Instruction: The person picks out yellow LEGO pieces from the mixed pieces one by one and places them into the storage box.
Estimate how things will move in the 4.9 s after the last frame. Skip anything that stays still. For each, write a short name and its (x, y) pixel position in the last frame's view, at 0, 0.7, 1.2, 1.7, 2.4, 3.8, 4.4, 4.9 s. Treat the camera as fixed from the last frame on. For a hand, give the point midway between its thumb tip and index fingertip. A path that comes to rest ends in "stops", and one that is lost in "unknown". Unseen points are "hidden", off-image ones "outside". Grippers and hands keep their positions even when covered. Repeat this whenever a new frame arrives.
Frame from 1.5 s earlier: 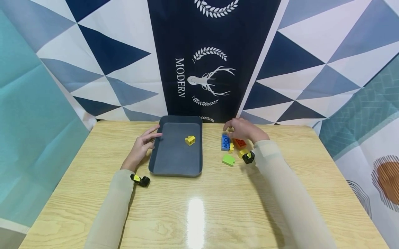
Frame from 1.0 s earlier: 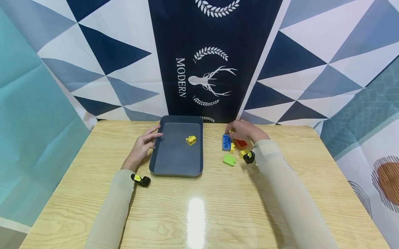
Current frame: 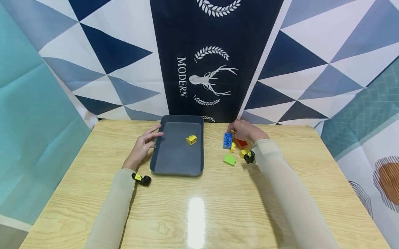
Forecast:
right hand: (236, 137) (240, 140) (240, 140) (240, 140) (240, 140) (241, 137) (242, 133) (242, 131)

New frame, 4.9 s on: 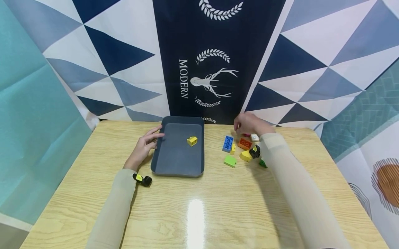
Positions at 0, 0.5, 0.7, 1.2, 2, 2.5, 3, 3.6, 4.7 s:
small narrow yellow LEGO piece: hidden hidden hidden hidden (230, 130) (226, 130) (223, 130) (219, 129) (210, 129)
right hand: (243, 133) (240, 133) (239, 133) (238, 134) (232, 134) (230, 134) (226, 134) (223, 134) (214, 133)

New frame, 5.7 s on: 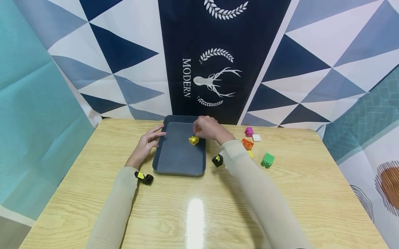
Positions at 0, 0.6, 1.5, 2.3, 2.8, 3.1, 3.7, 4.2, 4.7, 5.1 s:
right hand: (203, 134) (199, 135) (196, 142) (194, 147) (194, 152) (192, 154) (194, 157) stops

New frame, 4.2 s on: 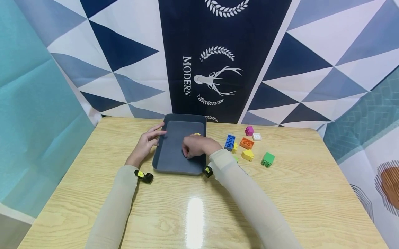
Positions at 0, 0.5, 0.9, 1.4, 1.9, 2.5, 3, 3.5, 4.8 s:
right hand: (194, 158) (195, 158) (194, 157) (194, 158) (193, 157) (193, 156) (194, 156) (194, 152) (193, 146)

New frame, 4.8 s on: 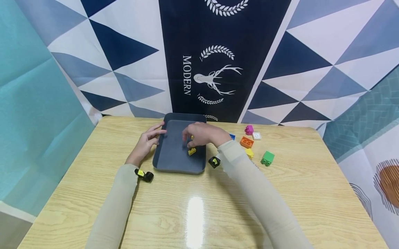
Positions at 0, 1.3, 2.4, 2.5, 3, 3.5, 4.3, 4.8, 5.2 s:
right hand: (193, 145) (200, 150) (204, 150) (205, 150) (207, 149) (213, 148) (230, 144) (241, 144) (247, 142)

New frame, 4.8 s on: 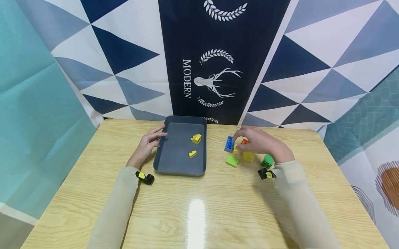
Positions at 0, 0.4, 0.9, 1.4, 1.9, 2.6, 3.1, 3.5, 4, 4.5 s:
right hand: (241, 146) (247, 144) (247, 148) (249, 151) (249, 153) (248, 157) (247, 159) stops

